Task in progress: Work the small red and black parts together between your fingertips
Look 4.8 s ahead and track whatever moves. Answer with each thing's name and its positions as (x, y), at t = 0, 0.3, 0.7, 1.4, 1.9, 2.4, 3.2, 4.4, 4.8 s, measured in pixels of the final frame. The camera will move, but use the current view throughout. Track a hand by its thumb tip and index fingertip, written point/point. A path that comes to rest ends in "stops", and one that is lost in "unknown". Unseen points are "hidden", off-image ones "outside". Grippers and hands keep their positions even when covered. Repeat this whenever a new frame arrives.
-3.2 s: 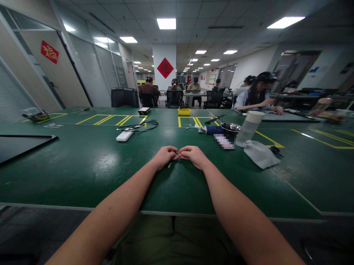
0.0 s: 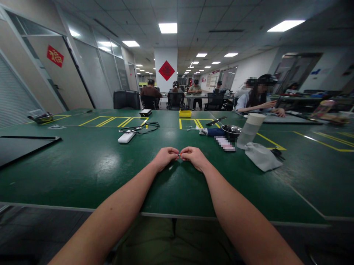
small black part: (179, 155) (179, 155) (179, 155) (177, 154) (178, 152) (165, 153) hidden (168, 152) (173, 155)
left hand: (179, 157)/(179, 153) (179, 157)/(179, 153) (180, 157)/(181, 154) (179, 151)/(180, 153) (178, 152)/(179, 150) (166, 143)/(169, 147) (158, 157)/(156, 158) (168, 144)/(171, 146) (170, 158)/(177, 149)
right hand: (181, 156)/(182, 153) (181, 156)/(182, 154) (181, 157)/(182, 155) (180, 160)/(177, 152) (179, 156)/(178, 147) (180, 152)/(178, 148) (180, 153)/(177, 153) (183, 151)/(180, 151) (189, 158)/(185, 156)

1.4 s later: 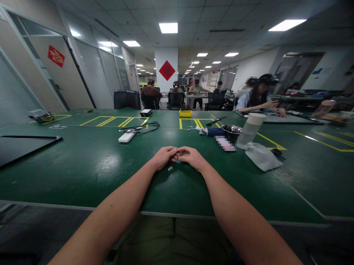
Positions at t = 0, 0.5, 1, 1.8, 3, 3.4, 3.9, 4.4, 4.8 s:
small black part: (178, 154) (178, 151) (165, 153) hidden (168, 152) (173, 155) (178, 158) (179, 153) (177, 153)
left hand: (179, 151)/(180, 152) (178, 152)/(179, 150) (166, 143)/(169, 147) (159, 156)/(157, 158) (168, 144)/(171, 146) (170, 157)/(178, 149) (177, 159)/(180, 158) (178, 154)/(179, 151) (177, 154)/(180, 151)
right hand: (180, 160)/(177, 152) (179, 156)/(178, 147) (180, 152)/(178, 148) (180, 153)/(177, 153) (183, 151)/(180, 151) (189, 158)/(185, 155) (184, 161)/(182, 161) (182, 156)/(181, 154) (182, 155)/(182, 153)

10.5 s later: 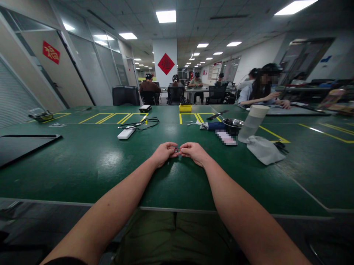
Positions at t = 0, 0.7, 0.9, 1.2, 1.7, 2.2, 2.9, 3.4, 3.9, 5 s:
right hand: (180, 151)/(181, 148) (180, 151)/(180, 147) (180, 152)/(180, 148) (182, 143)/(180, 149) (188, 138)/(181, 148) (187, 138)/(181, 149) (186, 139)/(181, 149) (180, 153)/(180, 150) (181, 149)/(182, 148) (182, 146)/(181, 147)

